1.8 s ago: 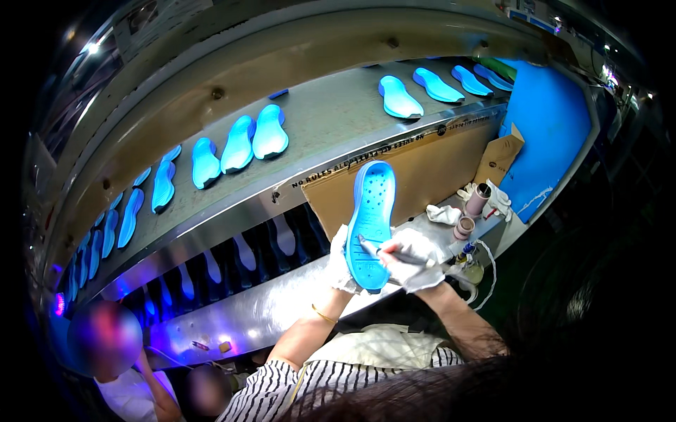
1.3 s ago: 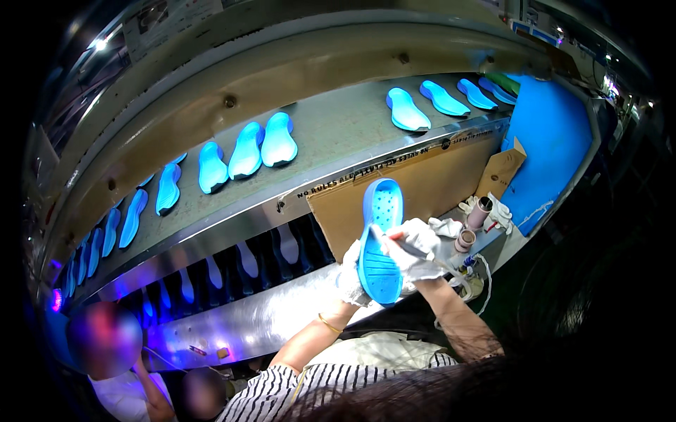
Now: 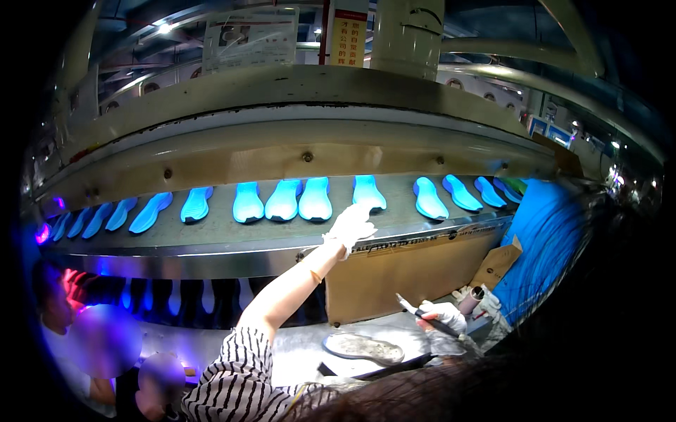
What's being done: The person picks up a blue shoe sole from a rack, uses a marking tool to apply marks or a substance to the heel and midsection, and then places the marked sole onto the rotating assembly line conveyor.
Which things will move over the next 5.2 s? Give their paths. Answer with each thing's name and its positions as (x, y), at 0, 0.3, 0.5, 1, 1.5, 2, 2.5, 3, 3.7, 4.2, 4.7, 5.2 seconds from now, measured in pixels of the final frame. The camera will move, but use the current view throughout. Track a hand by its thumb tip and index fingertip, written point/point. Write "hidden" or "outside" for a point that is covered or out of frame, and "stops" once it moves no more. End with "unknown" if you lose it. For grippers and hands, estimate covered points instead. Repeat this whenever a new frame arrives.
black applicator brush with hose: (429, 319) (412, 317) (415, 321) (414, 325) (400, 320) (378, 353) (394, 370) (381, 369) (378, 365) (370, 366) (379, 353) (391, 343)
blue shoe sole: (315, 199) (315, 199) (330, 200) (326, 335) (364, 350) (355, 349) (360, 359) (341, 313) (345, 306) (358, 322) (351, 325) (316, 315)
left hand: (374, 226)/(371, 210) (321, 223)/(318, 213) (328, 219)/(329, 214) (309, 250)/(329, 257) (336, 313)/(374, 318) (326, 309)/(364, 314) (322, 335)/(367, 348) (319, 307)/(365, 309) (312, 311)/(367, 303) (359, 305)/(367, 315) (358, 306)/(366, 308) (306, 277)/(334, 288)
right hand: (415, 323)/(423, 317) (410, 328)/(409, 322) (413, 313)/(416, 307) (404, 318)/(409, 313) (390, 317)/(399, 314) (363, 351)/(366, 345) (383, 370)/(385, 366) (361, 369)/(366, 364) (361, 372)/(364, 368) (356, 374)/(354, 369) (365, 360)/(365, 358) (378, 345)/(387, 340)

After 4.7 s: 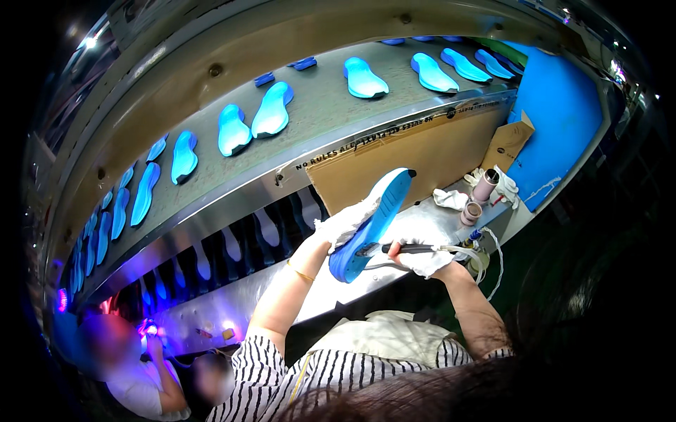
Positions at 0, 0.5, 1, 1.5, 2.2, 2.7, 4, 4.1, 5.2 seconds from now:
black applicator brush with hose: (407, 249) (418, 237) (405, 252) (394, 264) (389, 277) (395, 266) (386, 263) (384, 262) (391, 261)
blue shoe sole: (372, 225) (333, 224) (381, 250) (361, 238) (361, 215) (345, 201) (381, 232) (384, 236) (356, 213)
left hand: (374, 203)/(382, 202) (312, 187)/(345, 189) (353, 227)/(381, 228) (329, 214)/(370, 213) (321, 217)/(374, 208) (307, 212)/(354, 193) (360, 209)/(375, 219) (364, 212)/(378, 222) (318, 204)/(367, 209)
right hand: (395, 260)/(394, 258) (404, 241)/(412, 234) (393, 249)/(397, 238) (379, 270)/(380, 259) (375, 274)/(378, 265) (376, 270)/(377, 267) (367, 278)/(370, 271) (372, 277)/(374, 271) (370, 265)/(369, 263)

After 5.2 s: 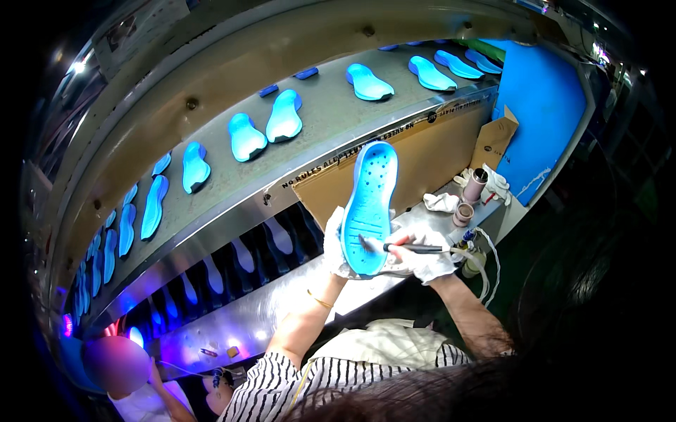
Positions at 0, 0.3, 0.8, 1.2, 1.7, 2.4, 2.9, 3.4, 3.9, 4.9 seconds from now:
black applicator brush with hose: (410, 248) (397, 262) (417, 213) (408, 225) (412, 196) (411, 219) (410, 241) (378, 250) (445, 238) (424, 247)
blue shoe sole: (370, 209) (365, 214) (368, 220) (362, 222) (370, 226) (362, 234) (352, 236) (372, 233) (373, 208) (332, 99)
left hand: (334, 204)/(380, 205) (337, 214)/(376, 212) (339, 219)/(379, 212) (334, 218)/(371, 216) (336, 224)/(381, 220) (328, 224)/(372, 222) (333, 230)/(356, 223) (353, 234)/(373, 233) (344, 193)/(379, 189) (293, 139)/(282, 129)
right hand: (391, 253)/(390, 252) (380, 264)/(377, 259) (401, 208)/(401, 204) (393, 231)/(392, 221) (398, 201)/(402, 191) (394, 228)/(394, 221) (419, 243)/(421, 235) (395, 248)/(391, 243) (464, 243)/(459, 236) (420, 241)/(426, 234)

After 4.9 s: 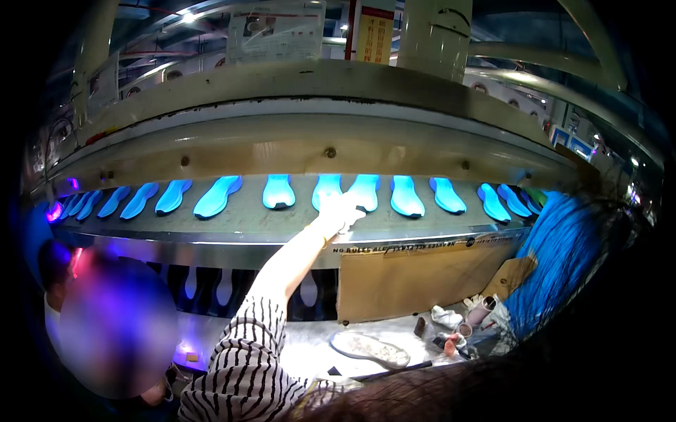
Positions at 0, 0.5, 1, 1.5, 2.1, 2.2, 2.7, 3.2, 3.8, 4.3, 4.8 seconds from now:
black applicator brush with hose: (444, 342) (418, 343) (412, 336) (401, 331) (393, 352) (393, 349) (384, 362) (373, 358) (374, 360) (369, 366) (374, 362)
blue shoe sole: (327, 192) (258, 195) (285, 298) (360, 345) (379, 354) (371, 351) (354, 349) (340, 303) (336, 294) (366, 314) (360, 324)
blue shoe sole: (363, 193) (292, 192) (272, 197) stops
blue shoe sole: (279, 192) (238, 190) (251, 185) stops
left hand: (363, 215)/(356, 202) (291, 216)/(287, 206) (259, 223)/(286, 235) (330, 304)/(371, 313) (341, 319)/(376, 323) (335, 315)/(371, 320) (314, 317)/(356, 335) (309, 296)/(365, 303) (298, 295)/(364, 292) (359, 300)/(375, 308) (369, 303)/(372, 311)
right hand: (443, 336)/(448, 332) (415, 344)/(424, 338) (402, 337)/(412, 329) (394, 331)/(403, 325) (383, 347)/(389, 342) (379, 352)/(384, 344) (372, 363)/(379, 358) (361, 356)/(363, 352) (358, 363)/(365, 357) (355, 368)/(357, 366) (362, 368)/(363, 366)

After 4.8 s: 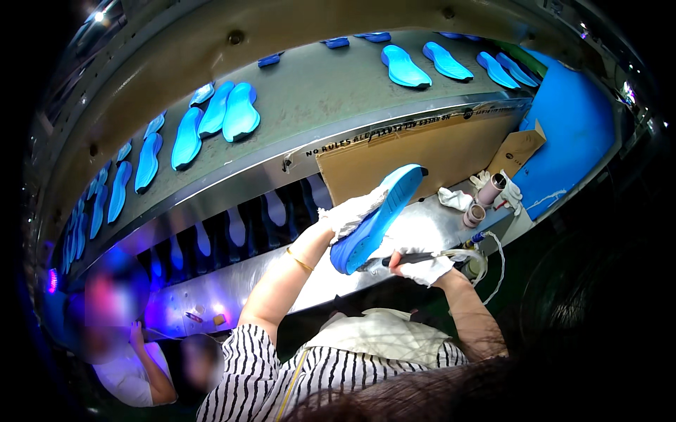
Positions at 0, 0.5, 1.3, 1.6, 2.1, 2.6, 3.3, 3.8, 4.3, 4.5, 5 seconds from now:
black applicator brush with hose: (405, 258) (430, 236) (398, 253) (390, 268) (412, 254) (395, 271) (395, 286) (388, 269) (397, 257) (416, 255) (396, 261)
blue shoe sole: (378, 218) (341, 193) (373, 238) (358, 225) (372, 211) (354, 191) (360, 192) (379, 208) (394, 237) (386, 243) (369, 208)
left hand: (382, 193)/(386, 200) (293, 169)/(342, 165) (343, 211)/(379, 217) (329, 207)/(374, 205) (323, 212)/(380, 198) (317, 203)/(366, 185) (321, 190)/(375, 187) (348, 186)/(384, 198) (381, 210)/(393, 226) (379, 215)/(391, 234) (337, 194)/(381, 202)
right hand: (393, 268)/(393, 266) (415, 243)/(423, 235) (387, 248)/(390, 242) (376, 269)/(380, 258) (397, 254)/(401, 247) (385, 261)/(375, 265) (379, 296)/(382, 291) (371, 279)/(377, 272) (385, 272)/(389, 266) (403, 273)/(403, 267) (379, 265)/(382, 259)

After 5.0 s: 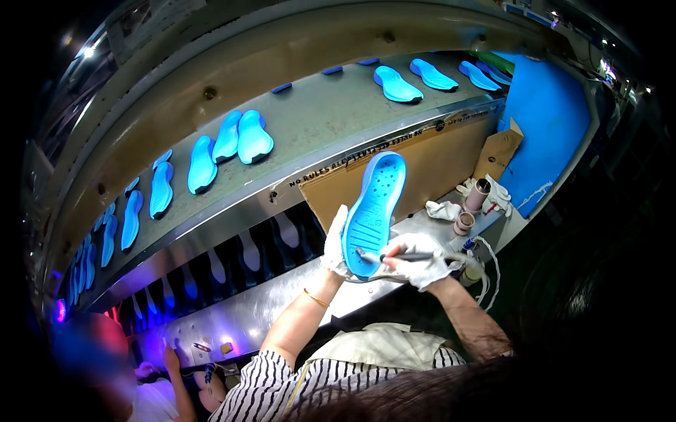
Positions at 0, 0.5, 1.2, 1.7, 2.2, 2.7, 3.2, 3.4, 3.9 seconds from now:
black applicator brush with hose: (401, 257) (383, 272) (422, 206) (399, 235) (418, 231) (404, 247) (407, 240) (386, 256) (372, 263)
blue shoe sole: (373, 215) (363, 223) (378, 229) (359, 214) (331, 108) stops
blue shoe sole: (254, 137) (254, 137) (254, 137) (254, 137) (254, 137) (260, 139) (267, 270) (315, 291) (358, 279)
left hand: (344, 207)/(382, 210) (336, 222)/(374, 216) (352, 227)/(386, 227) (346, 211)/(367, 205) (346, 131)/(341, 113) (275, 161)/(274, 156) (215, 190)/(239, 219) (274, 239)/(317, 231) (324, 245)/(354, 241)
right hand: (387, 262)/(389, 257) (370, 270)/(372, 266) (408, 197)/(410, 199) (392, 233)/(389, 227) (407, 234)/(412, 230) (391, 238)/(398, 229) (391, 247)/(399, 237) (378, 257)/(385, 247) (359, 260)/(366, 253)

